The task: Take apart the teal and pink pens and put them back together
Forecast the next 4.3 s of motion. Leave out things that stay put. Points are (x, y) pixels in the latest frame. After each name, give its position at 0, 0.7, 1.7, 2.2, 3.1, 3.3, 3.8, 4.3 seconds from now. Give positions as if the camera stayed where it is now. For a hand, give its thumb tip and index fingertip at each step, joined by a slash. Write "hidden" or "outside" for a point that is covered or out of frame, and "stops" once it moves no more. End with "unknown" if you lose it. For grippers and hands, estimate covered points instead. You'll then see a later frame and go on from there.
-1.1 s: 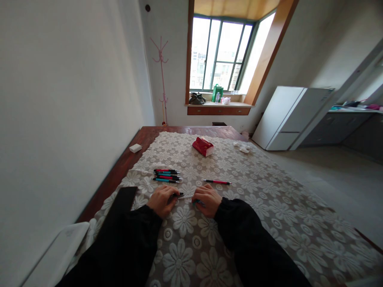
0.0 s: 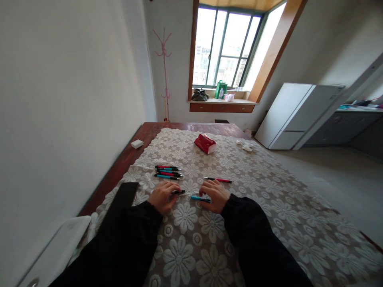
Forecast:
teal pen barrel: (200, 199) (188, 202) (181, 193) (175, 192) (180, 193) (181, 196) stops
thin white ink refill: (190, 195) (190, 195) (190, 195) (190, 195) (197, 185) (199, 188) (205, 189) (197, 196)
left hand: (176, 196)/(181, 193) (184, 202)/(184, 201) (177, 192)/(179, 189) (173, 189)/(172, 188) (181, 197)/(184, 193) stops
right hand: (200, 203)/(201, 198) (190, 203)/(191, 200) (192, 199)/(190, 200) (198, 193)/(194, 189) (198, 187)/(199, 188) (195, 194)/(196, 192) (196, 194)/(196, 194) (190, 199)/(189, 193)

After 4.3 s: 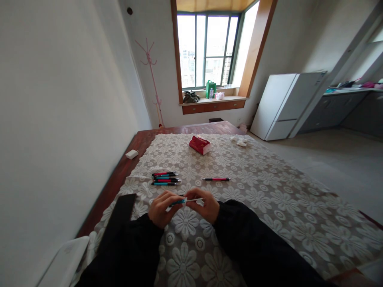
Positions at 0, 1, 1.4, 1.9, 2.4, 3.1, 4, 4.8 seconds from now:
thin white ink refill: (195, 199) (195, 190) (194, 194) (195, 200) (195, 198) (194, 200) (194, 198) (189, 210)
right hand: (187, 204)/(186, 198) (195, 193)/(193, 194) (192, 197)/(192, 197) (191, 200)/(190, 199) (191, 200)/(189, 200) (191, 201)/(189, 199) (187, 201)/(189, 199) (186, 214)/(185, 212)

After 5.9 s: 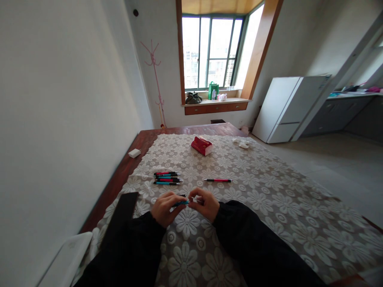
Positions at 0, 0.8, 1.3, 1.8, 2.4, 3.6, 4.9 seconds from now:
teal pen barrel: (181, 203) (180, 201) (180, 203) (181, 205) (170, 190) (173, 195) (173, 199)
thin white ink refill: (196, 200) (199, 193) (194, 201) (194, 205) (181, 194) hidden hidden
left hand: (183, 206)/(186, 201) (182, 204)/(184, 200) (182, 205)/(185, 201) (183, 207)/(185, 204) (171, 193)/(174, 189) (176, 197)/(178, 194) (179, 199)/(180, 196)
right hand: (188, 206)/(189, 201) (197, 194)/(192, 199) (189, 203)/(190, 203) (187, 207)/(191, 208) (188, 210)/(181, 195) (189, 208)/(184, 202) (198, 188)/(199, 186)

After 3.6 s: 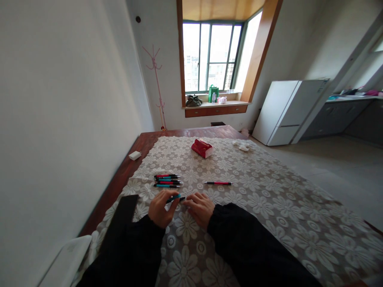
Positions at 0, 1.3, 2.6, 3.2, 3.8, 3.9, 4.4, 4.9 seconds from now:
teal pen barrel: (173, 198) (173, 202) (172, 196) (172, 195) (174, 197) (174, 197) (175, 199) (179, 204)
black pen grip section: (181, 199) (181, 199) (181, 199) (191, 201) (201, 184) (201, 185) (197, 190) (191, 199)
left hand: (177, 200)/(178, 196) (179, 202)/(180, 198) (175, 198)/(177, 195) (173, 197)/(176, 193) (176, 199)/(178, 196) (176, 200)/(178, 196) (178, 200)/(180, 197) (182, 205)/(184, 202)
right hand: (189, 211)/(184, 205) (198, 190)/(199, 188) (192, 200)/(191, 192) (193, 205)/(191, 204) (202, 187)/(203, 183) (202, 188)/(203, 184) (196, 193)/(197, 190) (191, 202)/(191, 200)

